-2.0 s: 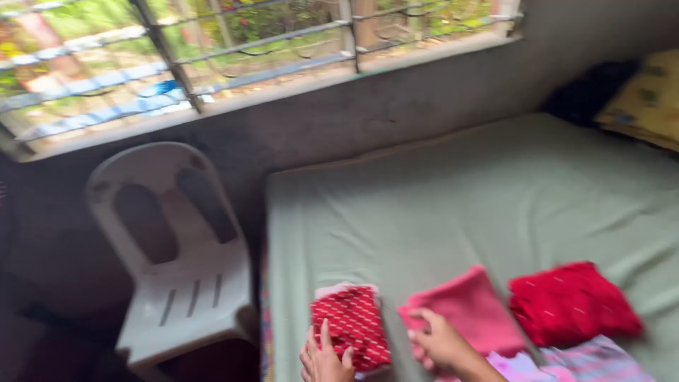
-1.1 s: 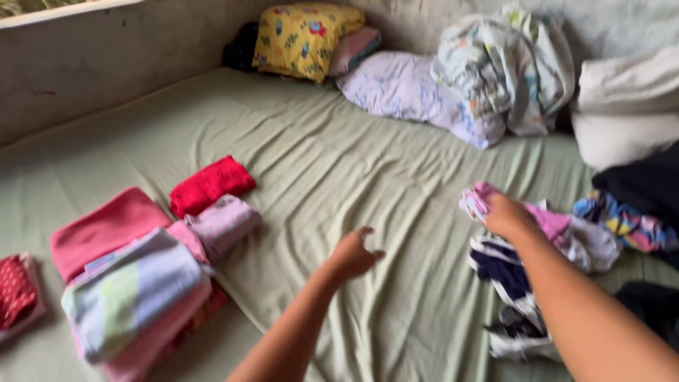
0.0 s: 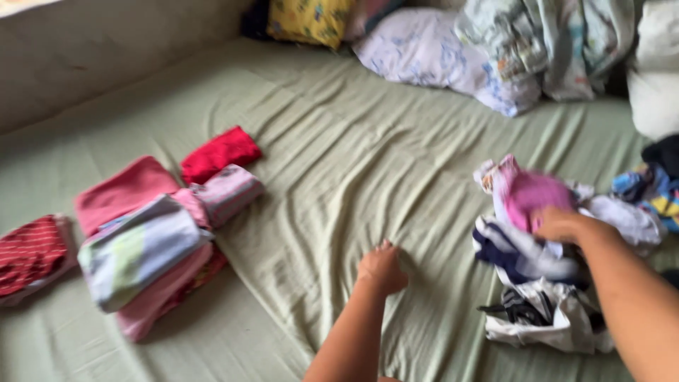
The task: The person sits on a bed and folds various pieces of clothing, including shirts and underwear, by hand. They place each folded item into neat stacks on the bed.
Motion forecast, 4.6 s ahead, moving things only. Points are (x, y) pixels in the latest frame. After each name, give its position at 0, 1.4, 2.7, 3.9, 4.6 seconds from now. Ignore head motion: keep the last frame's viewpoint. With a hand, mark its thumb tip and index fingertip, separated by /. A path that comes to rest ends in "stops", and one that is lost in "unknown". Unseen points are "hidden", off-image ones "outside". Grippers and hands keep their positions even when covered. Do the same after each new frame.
pink cartoon-print sleeveless top: (536, 198) outside (170, 381) (185, 370) outside
left hand: (402, 277)/(397, 251) (97, 353)/(97, 354) (23, 374)/(63, 364) outside outside/(104, 377)
right hand: (535, 233)/(531, 223) (96, 312)/(92, 322) (250, 275)/(250, 273) (208, 304)/(213, 309) (143, 368)/(144, 367)

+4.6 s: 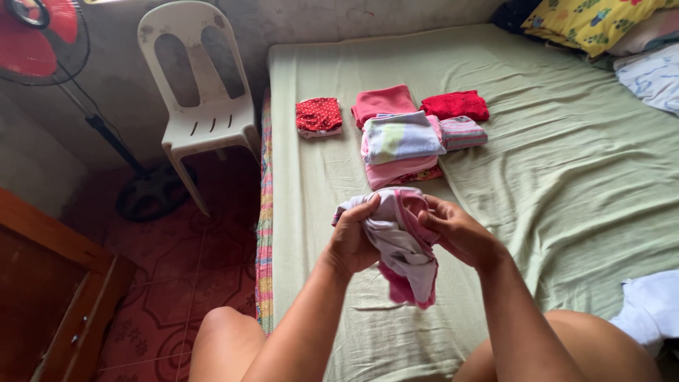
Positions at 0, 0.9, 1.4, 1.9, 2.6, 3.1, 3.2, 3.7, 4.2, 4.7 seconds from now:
pink cartoon-print sleeveless top: (401, 242) (371, 221) (369, 219) (383, 234) (425, 235) (414, 256) (408, 261) (427, 201) (395, 225) (447, 142)
left hand: (377, 194)/(407, 199) (355, 181)/(378, 187) (335, 186)/(362, 190) (382, 219)/(392, 210) (398, 233)/(418, 233) (416, 253)/(424, 242) (408, 245)/(415, 237) (380, 178)/(384, 174) (403, 156)/(408, 112) (415, 129)/(411, 103)
right hand: (423, 209)/(409, 212) (415, 223)/(395, 228) (419, 210)/(416, 202) (402, 237)/(383, 199) (443, 193)/(395, 202) (413, 217)/(395, 229) (398, 231)/(396, 243) (472, 165)/(457, 160) (399, 229)/(395, 231) (465, 144)/(446, 132)

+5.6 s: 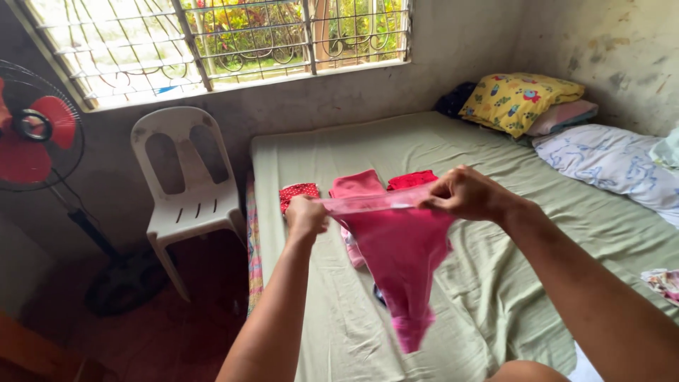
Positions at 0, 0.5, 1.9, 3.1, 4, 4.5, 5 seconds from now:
pink cartoon-print sleeveless top: (395, 249) (392, 219) (372, 323) (374, 300) (390, 266) (385, 269) (379, 236)
left hand: (319, 207)/(320, 201) (347, 203)/(358, 191) (345, 325)/(334, 326) (314, 288)/(312, 294) (334, 238)/(329, 234) (298, 244)/(301, 237) (305, 197)/(315, 191)
right hand: (425, 207)/(432, 208) (453, 174)/(446, 176) (407, 338)/(404, 316) (425, 303)/(423, 288) (451, 247)/(450, 250) (472, 240)/(473, 239) (475, 207)/(453, 194)

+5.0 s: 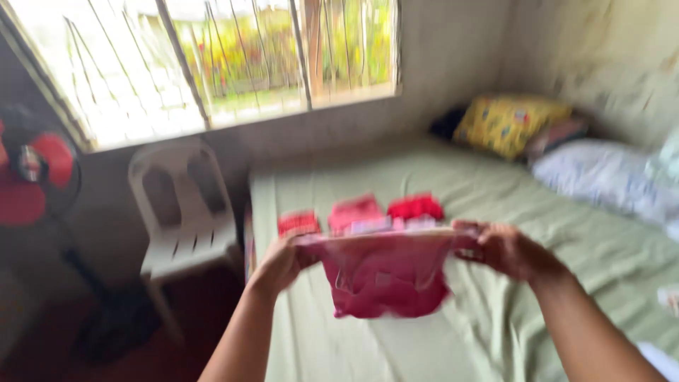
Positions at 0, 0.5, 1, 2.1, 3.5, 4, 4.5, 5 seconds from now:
pink cartoon-print sleeveless top: (384, 272) (375, 254) (391, 255) (391, 269) (390, 295) (399, 309) (416, 265) (439, 208)
left hand: (309, 234)/(318, 227) (302, 213)/(309, 205) (307, 214)/(311, 210) (320, 245)/(318, 244) (378, 261)/(377, 260) (395, 266)/(396, 269) (415, 239)/(413, 232) (426, 209)/(422, 209)
right hand: (478, 238)/(455, 226) (465, 212)/(451, 211) (463, 212)/(454, 206) (473, 234)/(467, 228) (383, 268)/(384, 270) (401, 272)/(404, 277) (430, 258)/(425, 216) (429, 209)/(434, 200)

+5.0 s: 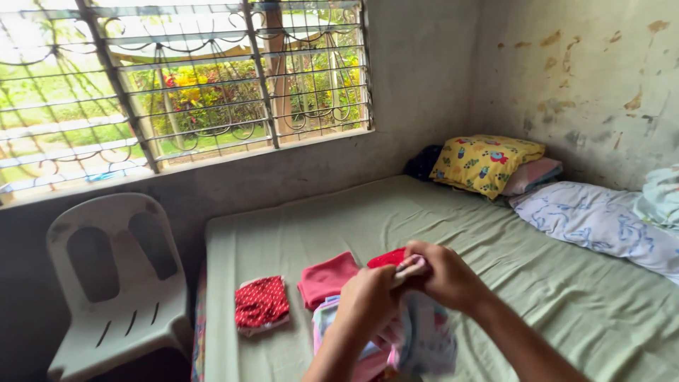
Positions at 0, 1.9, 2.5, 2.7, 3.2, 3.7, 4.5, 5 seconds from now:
pink cartoon-print sleeveless top: (416, 318) (242, 330) (242, 315) stops
left hand: (400, 288)/(396, 286) (252, 342)/(251, 329) (411, 314)/(406, 291) outside/(531, 351) outside outside outside/(351, 335) outside

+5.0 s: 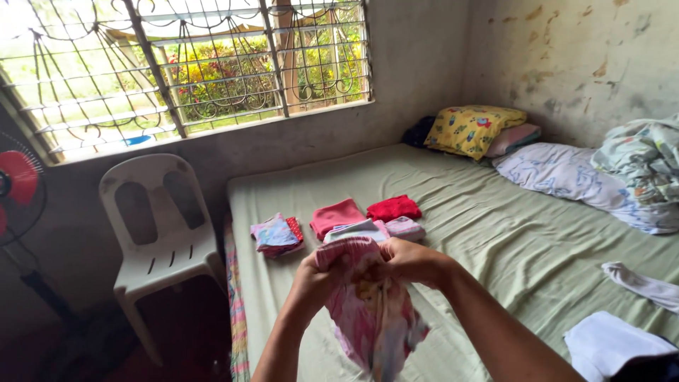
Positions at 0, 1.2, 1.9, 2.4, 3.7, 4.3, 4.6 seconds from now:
pink cartoon-print shorts: (369, 308) (380, 335) (380, 318) (392, 369) (383, 380) (394, 375) (397, 371)
left hand: (347, 258)/(353, 252) (320, 261)/(329, 265) (329, 355)/(335, 353) (356, 373)/(352, 344) (373, 366)/(367, 352) outside/(395, 342) (424, 374)/(388, 323)
right hand: (366, 277)/(355, 274) (418, 269)/(404, 255) (443, 343)/(428, 333) (430, 380)/(419, 342) (476, 343)/(482, 341) (462, 364)/(485, 378) (462, 359)/(468, 362)

